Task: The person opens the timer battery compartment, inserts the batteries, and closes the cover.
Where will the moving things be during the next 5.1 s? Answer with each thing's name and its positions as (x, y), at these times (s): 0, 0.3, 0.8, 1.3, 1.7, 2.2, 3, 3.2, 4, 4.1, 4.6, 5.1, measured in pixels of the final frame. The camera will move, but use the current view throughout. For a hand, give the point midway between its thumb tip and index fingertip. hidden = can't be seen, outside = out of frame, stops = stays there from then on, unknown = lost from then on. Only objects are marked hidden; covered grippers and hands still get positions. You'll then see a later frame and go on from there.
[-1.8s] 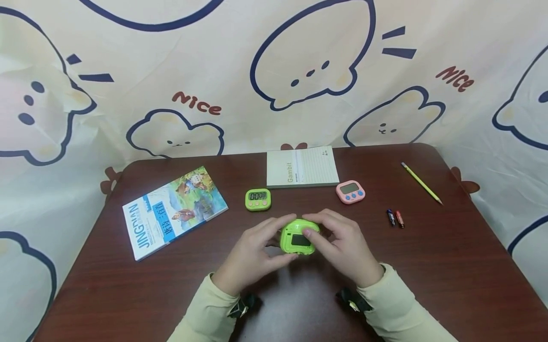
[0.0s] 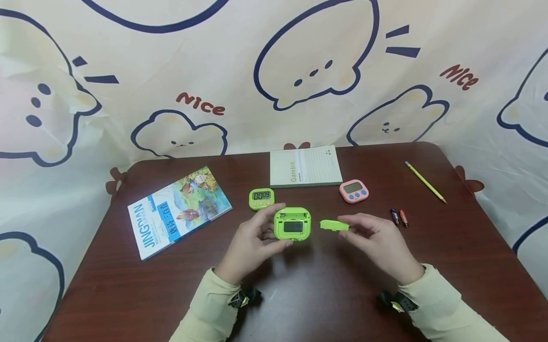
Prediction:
green battery cover: (334, 225) (339, 233) (339, 242) stops
red battery: (403, 218) (403, 218) (403, 218) (403, 218) (403, 218) (403, 218) (402, 216) (407, 215) (398, 208) (385, 211) (333, 218) (321, 219)
right hand: (333, 228) (338, 236) (338, 241) (339, 243) (339, 242) (366, 225) (398, 218) (403, 219) (388, 208) (379, 211) (335, 220) (322, 223)

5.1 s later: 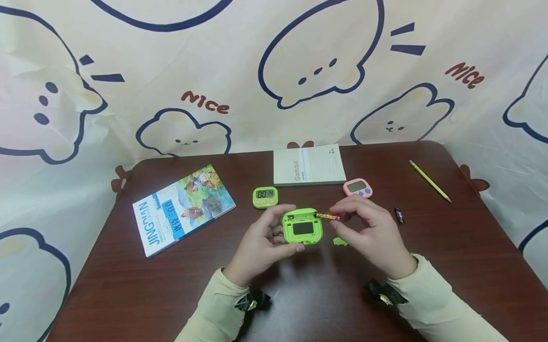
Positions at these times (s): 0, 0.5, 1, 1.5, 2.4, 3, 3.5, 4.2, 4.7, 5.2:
green digital timer: (302, 226) (302, 226) (301, 228) (305, 228) (306, 230) (307, 230) (306, 227) (306, 227) (310, 232) (316, 239)
green battery cover: (340, 241) (340, 241) (340, 241) (340, 241) (340, 241) (340, 241) (340, 241) (342, 240) (336, 204) (320, 223)
red battery: (327, 216) (334, 205) (300, 218) (304, 219) (304, 220) (305, 221) (303, 219) (304, 218) (308, 222) (310, 229)
left hand: (294, 227) (294, 227) (297, 228) (297, 229) (298, 231) (301, 232) (298, 228) (298, 228) (302, 232) (308, 240)
right hand: (326, 220) (324, 207) (296, 223) (314, 209) (311, 216) (314, 216) (332, 228) (342, 238) (333, 207) (319, 222)

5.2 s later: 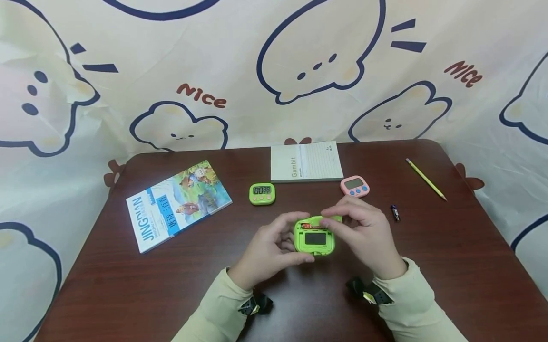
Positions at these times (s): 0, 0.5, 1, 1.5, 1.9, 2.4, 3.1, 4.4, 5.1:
green digital timer: (314, 237) (315, 238) (309, 232) (302, 225) stops
green battery cover: (320, 220) (315, 222) (312, 218) (302, 211) (303, 212) (303, 212) hidden hidden hidden
left hand: (306, 238) (307, 237) (302, 233) (292, 228) (293, 229) (294, 228) (290, 225) (289, 223) (296, 228)
right hand: (317, 219) (306, 222) (304, 224) (301, 227) (302, 229) (301, 229) (301, 224) (303, 218) (306, 216)

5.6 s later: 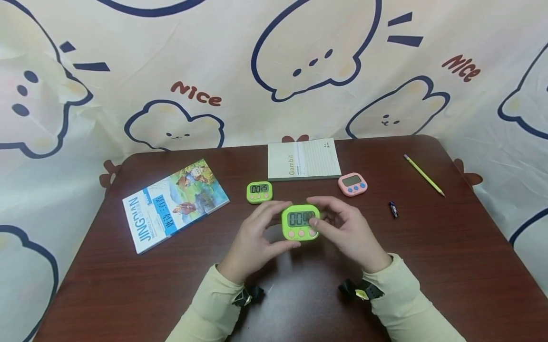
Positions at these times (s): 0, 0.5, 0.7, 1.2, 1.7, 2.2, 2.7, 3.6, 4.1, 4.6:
green digital timer: (301, 222) (299, 219) (303, 218) (306, 204) (305, 194) (305, 189) stops
left hand: (291, 224) (289, 220) (291, 217) (294, 205) (293, 194) (292, 189) stops
right hand: (303, 213) (303, 219) (305, 218) (309, 205) (308, 196) (306, 192) (305, 193) (307, 188) stops

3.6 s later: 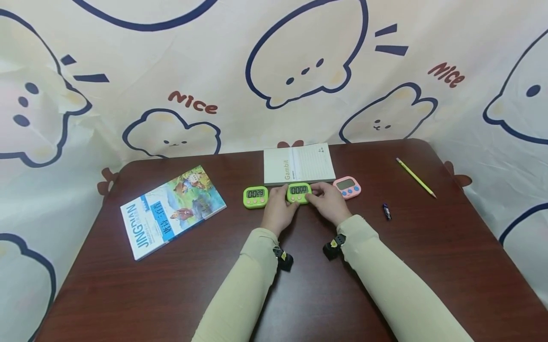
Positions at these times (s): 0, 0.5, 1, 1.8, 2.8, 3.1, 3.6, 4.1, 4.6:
left hand: (287, 192) (287, 192) (287, 192) (285, 193) (327, 201) (332, 201) (336, 198) (336, 198) (332, 195)
right hand: (303, 192) (303, 192) (303, 191) (307, 194) (351, 189) (354, 188) (350, 187) (351, 189) (350, 192)

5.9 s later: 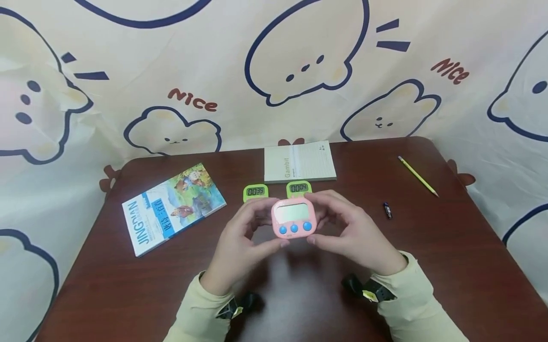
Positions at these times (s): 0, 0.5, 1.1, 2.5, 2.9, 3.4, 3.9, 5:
pink digital timer: (294, 218) (299, 223) (298, 221) (292, 220) (293, 218) (293, 221) (301, 227) (303, 229)
left hand: (279, 221) (285, 226) (281, 225) (278, 225) (279, 217) (284, 222) (292, 228) (295, 230)

